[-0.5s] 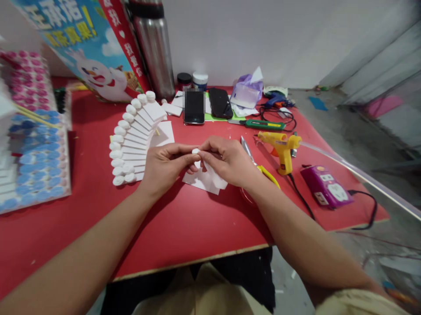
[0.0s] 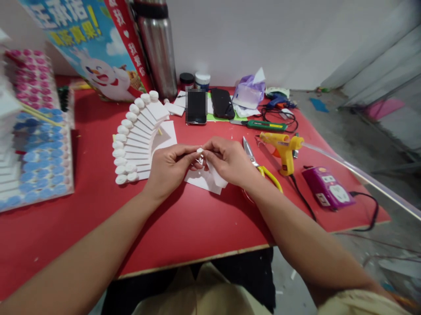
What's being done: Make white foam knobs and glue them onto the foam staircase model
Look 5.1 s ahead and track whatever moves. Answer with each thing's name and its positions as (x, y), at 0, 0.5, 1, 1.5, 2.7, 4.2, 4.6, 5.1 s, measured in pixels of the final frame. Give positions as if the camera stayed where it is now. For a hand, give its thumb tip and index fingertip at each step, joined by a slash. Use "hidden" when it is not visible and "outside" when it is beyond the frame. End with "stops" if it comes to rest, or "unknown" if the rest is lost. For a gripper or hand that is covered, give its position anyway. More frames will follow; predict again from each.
right hand: (203, 152)/(202, 157) (199, 152)/(202, 144) (204, 151)/(208, 156) (201, 154)/(204, 161) (206, 141)/(203, 154) (202, 156)/(203, 163) (198, 149)/(205, 156) (202, 147)/(200, 153)

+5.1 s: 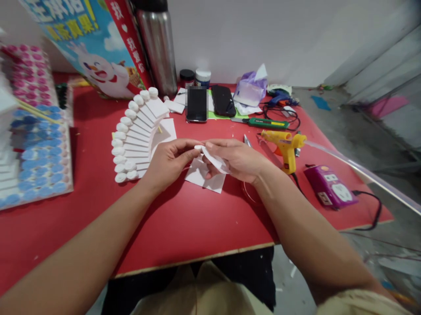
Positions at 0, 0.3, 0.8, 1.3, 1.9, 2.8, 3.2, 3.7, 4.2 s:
left hand: (203, 149)/(205, 147) (204, 150)/(203, 148) (206, 157)/(201, 152) (206, 161)/(200, 156) (202, 152)/(204, 147) (202, 151)/(201, 147) (205, 154)/(198, 152) (204, 155)/(200, 152) (205, 158)/(201, 152)
right hand: (202, 145)/(200, 152) (202, 150)/(204, 151) (203, 153)/(206, 160) (203, 158)/(206, 164) (211, 129)/(203, 149) (200, 148)/(203, 160) (204, 151)/(205, 162) (204, 155)/(204, 165) (204, 154)/(203, 164)

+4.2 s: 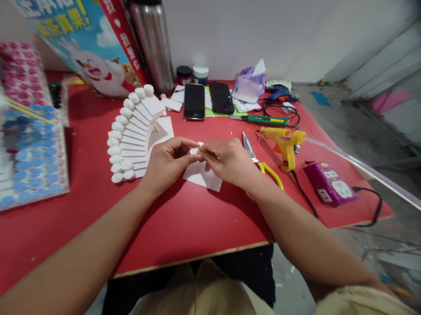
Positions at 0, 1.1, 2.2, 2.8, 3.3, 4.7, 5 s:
left hand: (203, 156)/(198, 150) (201, 154)/(196, 150) (203, 159)/(193, 155) (199, 152)/(201, 148) (197, 149)/(202, 146) (202, 151)/(200, 149) (202, 152)/(200, 147)
right hand: (201, 153)/(201, 162) (200, 153)/(202, 153) (199, 155)/(201, 159) (196, 150)/(203, 154) (207, 137)/(200, 149) (201, 148)/(205, 154) (203, 151)/(203, 157)

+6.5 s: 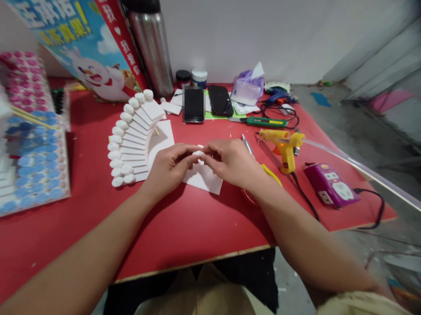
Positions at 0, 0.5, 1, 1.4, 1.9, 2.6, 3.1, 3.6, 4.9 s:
left hand: (200, 155)/(204, 152) (200, 154)/(206, 149) (200, 155)/(206, 151) (198, 153)/(203, 149) (200, 155)/(205, 151) (205, 155)/(204, 149) (205, 156)/(203, 161) (204, 155)/(201, 158) (205, 156)/(200, 163)
right hand: (202, 156)/(204, 160) (207, 134)/(213, 155) (206, 152)/(216, 154) (200, 145)/(210, 145) (202, 154)/(206, 156) (206, 154)/(207, 157) (210, 155)/(204, 148) (213, 138)/(217, 138) (211, 122)/(215, 150)

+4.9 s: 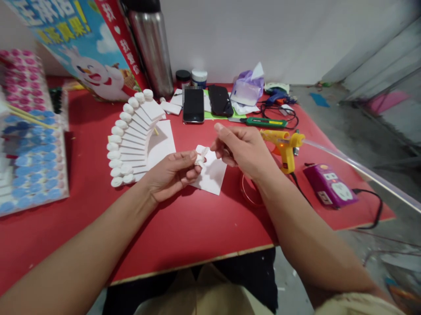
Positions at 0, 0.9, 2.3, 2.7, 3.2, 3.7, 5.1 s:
white foam knob with thin white wrapping: (200, 159) (201, 161) (199, 151) (194, 147) (195, 150) stops
yellow hot glue gun: (285, 142) (285, 142) (301, 127) (246, 146) (244, 147) (240, 150) (246, 147)
left hand: (206, 157)/(200, 164) (208, 166)/(204, 159) (199, 152)/(202, 154) (191, 149)/(193, 149) (192, 152)/(195, 152) stops
right hand: (211, 122)/(215, 151) (203, 163)/(208, 158) (278, 140)/(279, 142) (234, 156)/(232, 165) (231, 158)/(231, 169) (228, 161)/(232, 173) (233, 158)/(239, 171)

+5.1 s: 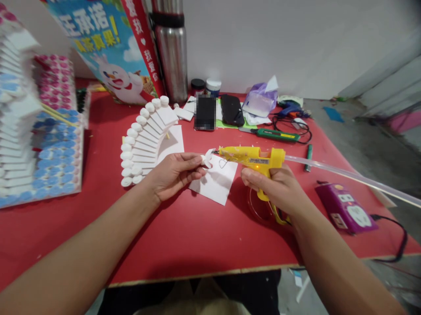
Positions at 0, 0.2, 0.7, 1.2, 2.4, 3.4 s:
left hand: (203, 161)/(205, 161) (201, 161)/(205, 161) (199, 161)/(205, 160) (200, 161)/(205, 161) (213, 162)/(208, 160) (213, 163)/(208, 162)
right hand: (242, 170)/(247, 183) (243, 170)/(248, 183) (247, 170)/(249, 181) (243, 173)/(251, 187) (239, 177)/(237, 178) (247, 172)/(251, 182)

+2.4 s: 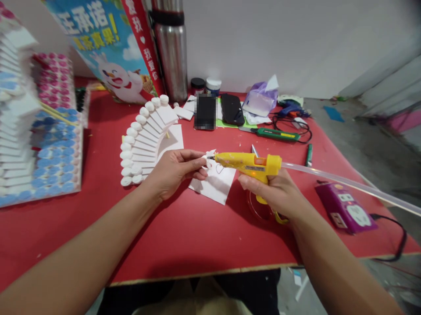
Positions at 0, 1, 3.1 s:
yellow hot glue gun: (253, 165) (265, 161) (286, 149)
left hand: (213, 161)/(208, 160) (213, 162)/(208, 161) (213, 167)/(211, 167)
right hand: (239, 176)/(237, 177) (247, 171)/(251, 181) (271, 154)/(272, 159)

